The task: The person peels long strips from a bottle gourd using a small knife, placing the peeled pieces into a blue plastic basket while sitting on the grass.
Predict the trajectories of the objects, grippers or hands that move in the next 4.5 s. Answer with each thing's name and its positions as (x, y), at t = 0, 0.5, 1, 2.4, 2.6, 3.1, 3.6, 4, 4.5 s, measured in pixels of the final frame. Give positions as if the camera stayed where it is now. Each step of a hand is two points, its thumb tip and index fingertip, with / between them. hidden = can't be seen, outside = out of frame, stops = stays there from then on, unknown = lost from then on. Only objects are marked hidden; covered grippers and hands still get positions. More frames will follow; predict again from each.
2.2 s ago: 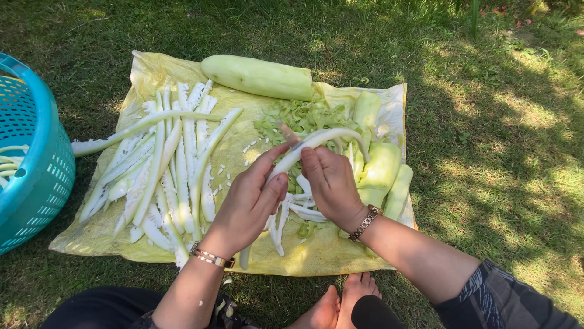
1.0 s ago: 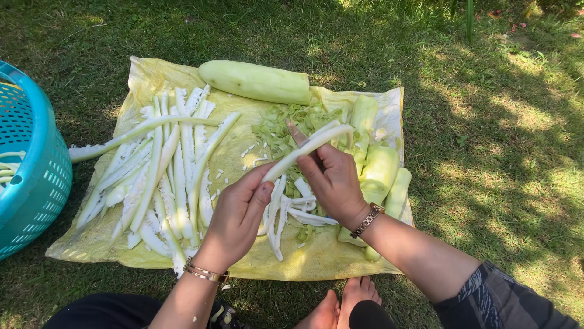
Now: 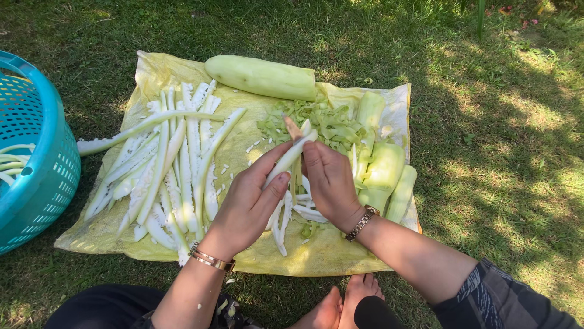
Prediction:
small knife with red handle: (296, 133) (277, 150) (285, 144) (175, 95) (41, 66) (113, 152) (252, 160) (297, 191) (275, 170)
long pale gourd strip: (288, 159) (287, 160) (286, 159) (146, 134) (11, 92) (20, 148) stops
long pale gourd strip: (207, 156) (207, 156) (207, 156) (207, 156) (207, 156) (207, 156) (207, 156) (215, 167) (256, 195)
left hand: (284, 176)/(291, 155) (277, 177)/(284, 159) (269, 178)/(268, 179) (128, 199)/(144, 211) (24, 197)/(44, 210) (39, 206)/(1, 201) (210, 199)/(203, 185) (208, 200)/(204, 190) (263, 182)/(270, 185)
right hand: (306, 145)/(305, 167) (279, 169)/(284, 171) (288, 159)/(293, 172) (119, 87)/(153, 71) outside (70, 166)/(89, 155) (227, 165)/(232, 156) (273, 192)/(276, 184) (282, 181)/(269, 157)

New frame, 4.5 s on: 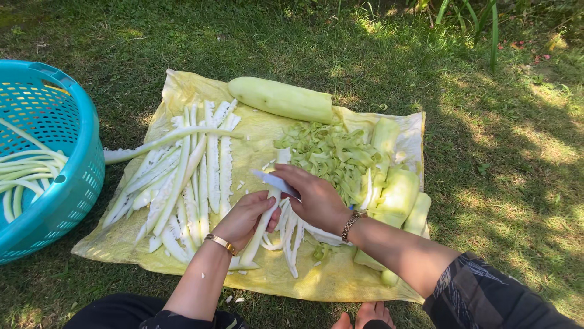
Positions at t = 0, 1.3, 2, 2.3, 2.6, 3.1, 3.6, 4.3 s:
small knife with red handle: (286, 188) (331, 126) (352, 141) (352, 147) (338, 159) (319, 182) (316, 177) (331, 158)
long pale gourd strip: (266, 212) (295, 167) (315, 191) (316, 196) (315, 194) (308, 197) (308, 191) (316, 186)
left hand: (273, 199)/(280, 203) (274, 178)/(287, 187) (302, 214)/(304, 179) (301, 221)/(303, 187) (305, 218)/(306, 186) (307, 211)/(307, 179) (308, 208)/(309, 175) (297, 210)/(301, 188)
right hand: (292, 199)/(281, 175) (319, 140)/(325, 144) (326, 187)/(355, 151) (325, 195)/(346, 158) (317, 195)/(327, 157) (304, 207)/(317, 196) (304, 204)/(313, 197) (340, 161)/(333, 175)

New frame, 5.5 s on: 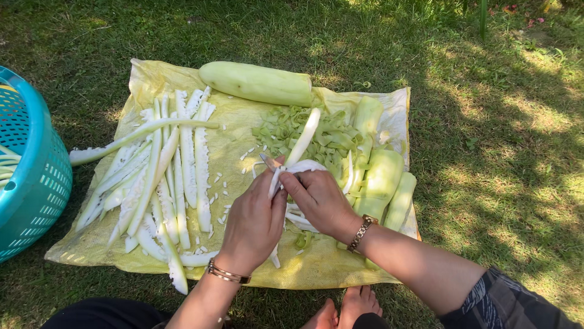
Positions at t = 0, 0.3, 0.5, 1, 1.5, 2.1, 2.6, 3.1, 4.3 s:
small knife with red handle: (275, 166) (304, 150) (303, 162) (281, 179) (300, 171) (286, 181) (291, 174) (286, 197) (333, 168)
long pale gourd strip: (278, 178) (286, 187) (286, 189) (284, 181) (277, 203) (277, 196) (282, 213) (291, 203) (305, 177)
left hand: (282, 192)/(276, 162) (277, 199)/(287, 182) (276, 199)/(284, 179) (277, 187)/(291, 172) (268, 215)/(281, 198) (271, 200)/(283, 181) (276, 217)/(291, 201) (284, 212)/(297, 205) (282, 233)/(282, 212)
right hand: (285, 177)/(289, 192) (312, 160)/(322, 190) (291, 195)/(302, 172) (280, 191)/(273, 181) (291, 190)/(301, 193) (276, 203)/(273, 172) (292, 181)/(304, 202) (286, 215)/(290, 221) (312, 135)/(304, 140)

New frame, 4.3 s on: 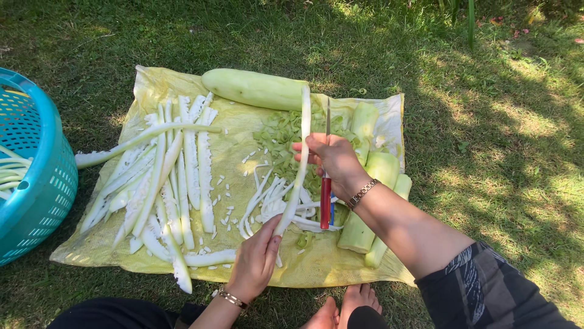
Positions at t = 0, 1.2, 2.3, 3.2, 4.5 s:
small knife with red handle: (327, 169) (308, 134) (277, 174) (278, 166) (277, 166)
long pale gourd strip: (299, 178) (281, 170) (291, 174) (297, 166) (295, 162)
left hand: (277, 234)/(277, 213) (272, 179)/(279, 199) (292, 189)/(288, 185) (283, 182)/(290, 165) (278, 185)/(289, 173)
right hand: (307, 136)/(299, 142) (290, 156)/(305, 145) (293, 175)/(296, 184) (285, 180)/(280, 174) (288, 174)/(284, 180)

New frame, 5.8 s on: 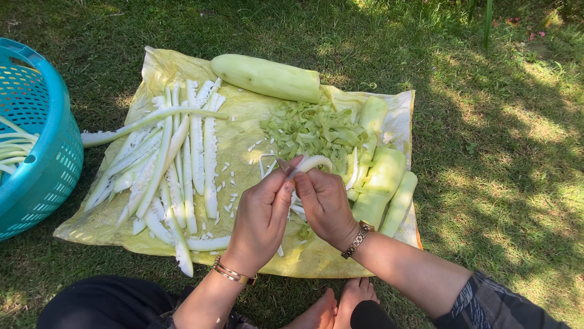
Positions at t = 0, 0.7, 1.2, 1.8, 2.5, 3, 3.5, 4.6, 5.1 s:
small knife with red handle: (287, 168) (301, 158) (290, 163) (299, 150) (280, 171) (305, 161) (284, 170) (283, 163) (289, 156)
long pale gourd strip: (301, 166) (293, 168) (295, 168) (291, 172) (297, 169) (299, 172) (299, 170) (295, 166) (292, 165)
left hand: (292, 180)/(299, 160) (282, 195)/(287, 168) (287, 188)/(288, 162) (286, 190)/(293, 170) (288, 180)/(297, 155) (278, 198)/(283, 171) (284, 192)/(291, 168) (283, 183)/(289, 161) (280, 188)/(276, 193)
right hand: (297, 175)/(297, 185) (282, 187)/(298, 171) (286, 181)/(289, 171) (304, 161)/(302, 171) (294, 177)/(291, 187) (282, 190)/(295, 167) (286, 184)/(286, 175) (284, 177)/(284, 170) (287, 172)/(280, 151)

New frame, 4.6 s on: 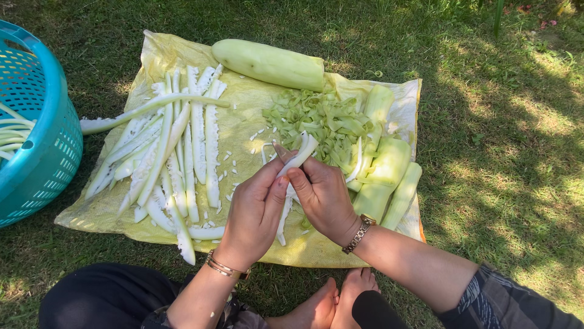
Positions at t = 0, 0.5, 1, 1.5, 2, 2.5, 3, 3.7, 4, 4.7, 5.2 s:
small knife with red handle: (286, 155) (292, 148) (272, 170) (325, 129) (317, 153) (287, 209) (14, 17) (94, 133) (262, 138) (302, 166) (339, 162)
long pale gourd strip: (297, 158) (294, 157) (290, 158) (258, 140) (260, 141) (257, 160) (71, 96) outside outside outside hidden
long pale green gourd strip: (164, 137) (164, 137) (164, 137) (164, 137) (164, 137) (164, 137) (164, 137) (164, 137) (164, 137) (205, 119) (212, 119)
left hand: (286, 177)/(292, 154) (282, 181)/(278, 186) (283, 181)/(283, 177) (241, 153)/(231, 168) (211, 155)/(209, 187) (208, 173)/(207, 190) outside (116, 169)/(75, 145) (189, 159)/(168, 140) (197, 100)/(202, 101) (197, 129)/(221, 106)
right hand: (286, 170)/(286, 162) (290, 165)/(283, 143) (285, 169)/(280, 176) (288, 162)/(307, 124) (301, 164)/(315, 163) (249, 181)/(247, 142) (17, 36)/(6, 24) (97, 150)/(94, 141) (241, 142)/(241, 131) (277, 163)/(277, 162) (318, 155)/(307, 154)

